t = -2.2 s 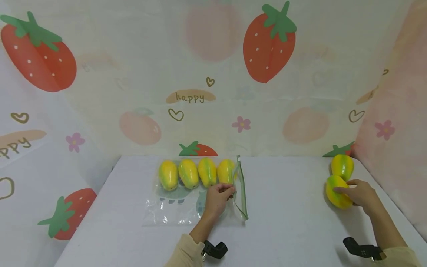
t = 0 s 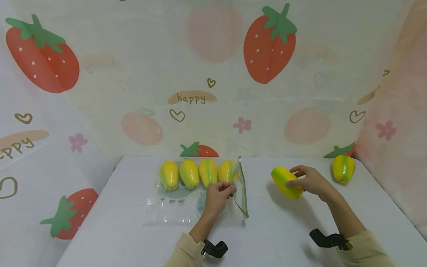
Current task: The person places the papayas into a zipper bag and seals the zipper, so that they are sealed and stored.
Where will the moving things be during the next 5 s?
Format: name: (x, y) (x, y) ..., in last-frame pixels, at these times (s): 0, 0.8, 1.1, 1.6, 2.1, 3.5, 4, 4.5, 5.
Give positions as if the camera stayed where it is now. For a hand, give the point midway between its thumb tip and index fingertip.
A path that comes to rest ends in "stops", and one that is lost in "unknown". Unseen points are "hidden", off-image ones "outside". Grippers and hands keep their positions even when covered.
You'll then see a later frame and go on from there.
yellow-green papaya: (287, 182) (266, 185) (258, 189) (250, 197) (243, 197) (221, 203) stops
right hand: (281, 176) (260, 179) (253, 182) (243, 189) (239, 187) (231, 192) (236, 189) (247, 181) (266, 169)

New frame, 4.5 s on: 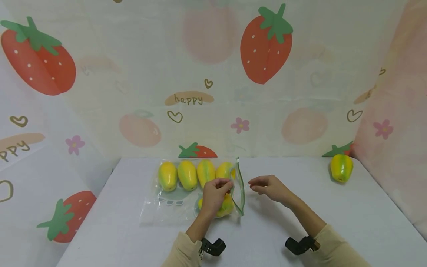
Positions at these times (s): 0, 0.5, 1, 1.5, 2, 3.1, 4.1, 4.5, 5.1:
yellow-green papaya: (342, 168) (342, 168) (342, 168) (342, 168) (342, 168) (341, 168) (339, 167) (339, 168) (331, 166)
right hand: (245, 182) (264, 169) (282, 154) (299, 148) (318, 146) (332, 161) (333, 164) (333, 164) (327, 163)

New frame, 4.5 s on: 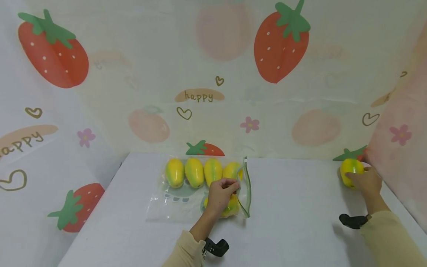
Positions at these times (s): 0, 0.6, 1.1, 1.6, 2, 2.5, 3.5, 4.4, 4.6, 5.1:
yellow-green papaya: (352, 173) (345, 170) (340, 172) (335, 171) (326, 170) (312, 172) (285, 181) (262, 193) (258, 196) (257, 197)
right hand: (345, 169) (339, 167) (333, 167) (328, 165) (319, 164) (305, 166) (280, 175) (257, 186) (254, 189) (252, 190)

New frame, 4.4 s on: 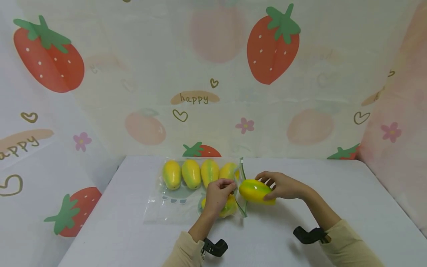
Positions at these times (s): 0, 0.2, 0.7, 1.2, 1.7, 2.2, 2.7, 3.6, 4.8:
yellow-green papaya: (258, 192) (254, 195) (254, 197) (241, 201) (235, 205) (235, 204) (228, 205) (216, 205) (216, 205)
right hand: (253, 186) (250, 189) (248, 190) (237, 193) (238, 194) (244, 195) (239, 196) (237, 197) (248, 174)

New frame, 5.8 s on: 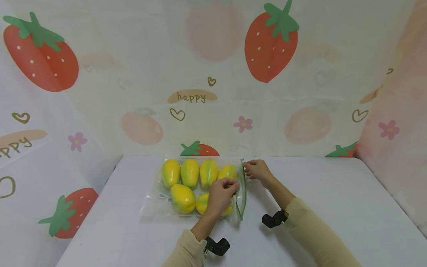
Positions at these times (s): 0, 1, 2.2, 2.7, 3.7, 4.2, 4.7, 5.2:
left hand: (234, 180) (237, 195) (234, 156) (229, 146) (236, 153) stops

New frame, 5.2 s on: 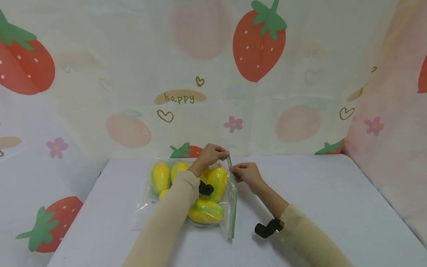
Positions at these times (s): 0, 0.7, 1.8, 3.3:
right hand: (227, 167) (230, 195) (237, 222) (244, 224)

